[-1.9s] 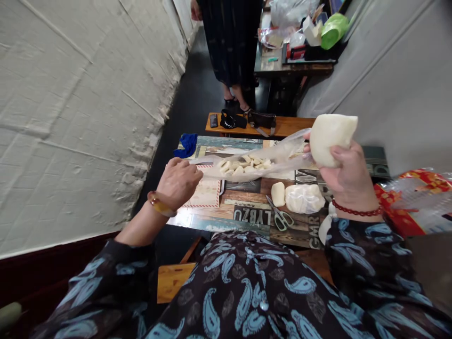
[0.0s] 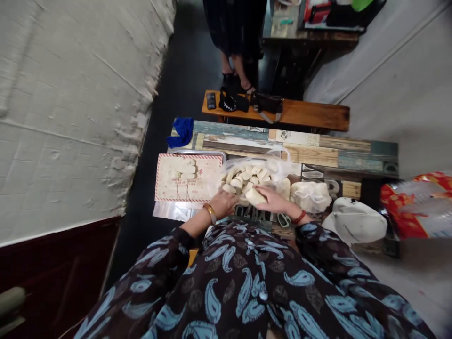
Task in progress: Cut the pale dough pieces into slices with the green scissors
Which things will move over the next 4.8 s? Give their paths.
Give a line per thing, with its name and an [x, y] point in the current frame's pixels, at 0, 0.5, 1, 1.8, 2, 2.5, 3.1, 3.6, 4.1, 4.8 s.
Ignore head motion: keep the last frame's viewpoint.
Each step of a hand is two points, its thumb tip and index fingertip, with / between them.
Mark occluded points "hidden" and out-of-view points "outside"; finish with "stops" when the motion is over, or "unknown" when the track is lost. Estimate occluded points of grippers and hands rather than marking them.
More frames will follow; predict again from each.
large pale dough piece: [255, 196] [266, 180] [275, 164] [260, 197] [250, 201] [244, 205] [250, 200] [240, 200] [248, 198] [253, 197]
left hand: [234, 207]/[239, 200] [230, 196]/[225, 184] [240, 181]/[235, 170] [265, 206]/[264, 192] [256, 202]/[252, 192] [246, 200]/[246, 194] [252, 207]/[250, 191] [244, 203]/[244, 190] [252, 205]/[250, 190] [262, 200]/[258, 188]
right hand: [259, 205]/[255, 189] [267, 189]/[264, 175] [272, 168]/[273, 160] [257, 210]/[256, 198] [277, 213]/[275, 204] [288, 221]/[286, 208] [289, 231]/[285, 215] [277, 230]/[276, 204] [279, 231]/[272, 202] [284, 222]/[279, 210]

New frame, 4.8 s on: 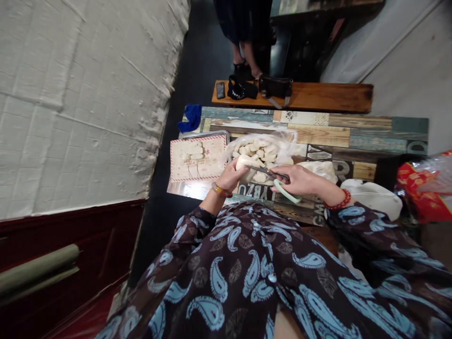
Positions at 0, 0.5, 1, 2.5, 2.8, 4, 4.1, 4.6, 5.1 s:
large pale dough piece: [244, 167] [245, 166] [245, 165] [250, 162] [250, 159] [248, 161] [245, 161] [247, 159] [243, 163]
green-handled scissors: [274, 179] [273, 178] [269, 177] [269, 173] [270, 171] [265, 169] [267, 167] [271, 174] [269, 177]
left hand: [251, 167]/[252, 160] [249, 166]/[253, 162] [248, 164]/[251, 163] [250, 157]/[250, 160] [251, 155]/[248, 158] [250, 155]/[249, 159] [247, 154]/[249, 158] [246, 158]/[247, 154] [247, 164]/[248, 159]
right hand: [273, 190]/[270, 180] [271, 187]/[268, 174] [266, 185]/[263, 174] [264, 178]/[261, 169] [265, 180]/[263, 168] [260, 173]/[259, 171] [263, 174]/[262, 169] [268, 187]/[266, 170] [263, 191]/[261, 172]

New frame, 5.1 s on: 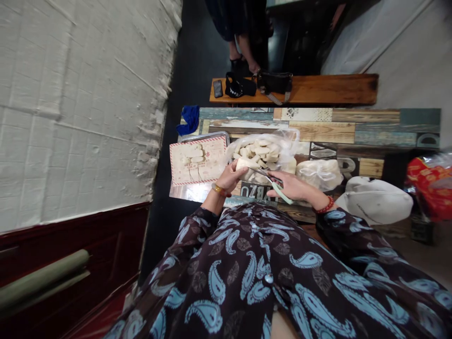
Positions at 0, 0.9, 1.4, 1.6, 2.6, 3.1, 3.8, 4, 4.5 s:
green-handled scissors: [272, 181] [270, 182] [269, 181] [269, 181] [271, 180] [269, 179] [267, 176] stops
right hand: [267, 195]/[263, 175] [265, 195]/[262, 178] [263, 195]/[261, 175] [264, 194]/[261, 178] [266, 189]/[264, 173] [263, 186]/[260, 174] [261, 183]/[260, 173] [261, 179]/[259, 172] [261, 177]/[260, 174]

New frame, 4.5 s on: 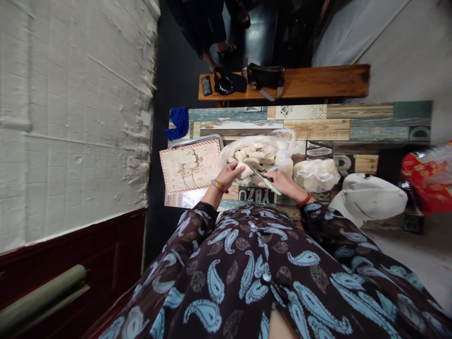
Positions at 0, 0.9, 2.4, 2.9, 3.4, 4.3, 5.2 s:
large pale dough piece: [245, 170] [236, 180] [240, 180] [242, 180] [247, 181] [250, 179] [249, 174]
green-handled scissors: [264, 179] [273, 192] [272, 191] [273, 190] [273, 191] [272, 190] [265, 187]
left hand: [246, 168]/[245, 168] [239, 185]/[238, 174] [247, 183]/[248, 175] [244, 183]/[246, 176] [251, 186]/[252, 181] [248, 182]/[251, 179] [249, 177]/[251, 176]
right hand: [259, 185]/[258, 180] [270, 205]/[266, 185] [267, 202]/[262, 187] [269, 201]/[265, 187] [267, 205]/[261, 185] [265, 201]/[262, 182] [259, 195]/[256, 181]

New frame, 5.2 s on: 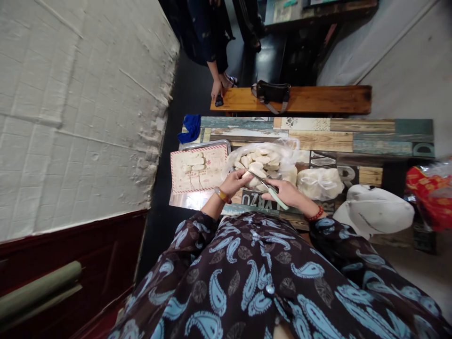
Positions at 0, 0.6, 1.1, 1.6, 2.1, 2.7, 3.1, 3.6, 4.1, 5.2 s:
large pale dough piece: [255, 174] [251, 170] [246, 168] [247, 172] [249, 174] [252, 177] [251, 177] [252, 178] [250, 176] [254, 169]
green-handled scissors: [269, 188] [267, 178] [279, 184] [278, 192] [280, 191] [281, 191] [281, 190] [278, 192] [275, 188] [271, 185]
left hand: [255, 176]/[256, 177] [254, 167]/[252, 169] [246, 170]/[247, 164] [248, 176]/[248, 168] [254, 181]/[252, 173] [259, 180]/[259, 175] [257, 181]/[257, 176] [259, 182]/[259, 180] [252, 175]/[253, 173] [256, 168]/[254, 172]
right hand: [263, 196]/[261, 183] [261, 183]/[262, 181] [272, 192]/[271, 178] [272, 205]/[270, 183] [274, 205]/[270, 184] [275, 202]/[271, 187] [274, 201]/[271, 186] [271, 201]/[267, 186] [269, 196]/[267, 184] [263, 190]/[260, 182]

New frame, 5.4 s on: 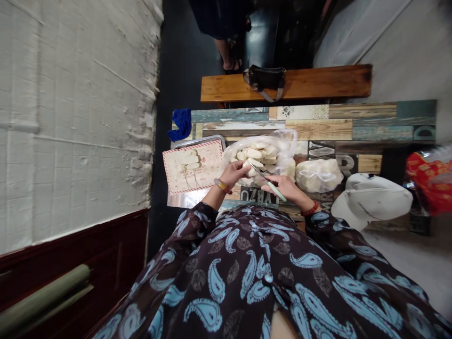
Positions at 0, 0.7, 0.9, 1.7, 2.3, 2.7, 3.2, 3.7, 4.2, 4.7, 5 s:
large pale dough piece: [251, 168] [251, 169] [250, 169] [242, 168] [241, 172] [244, 173] [244, 174] [244, 175] [246, 176] stops
green-handled scissors: [268, 182] [266, 180] [266, 180] [273, 181] [271, 189] stops
left hand: [254, 168]/[251, 170] [252, 166]/[251, 170] [252, 167]/[249, 172] [241, 168]/[242, 164] [242, 179]/[240, 170] [247, 182]/[242, 174] [249, 181]/[243, 177] stops

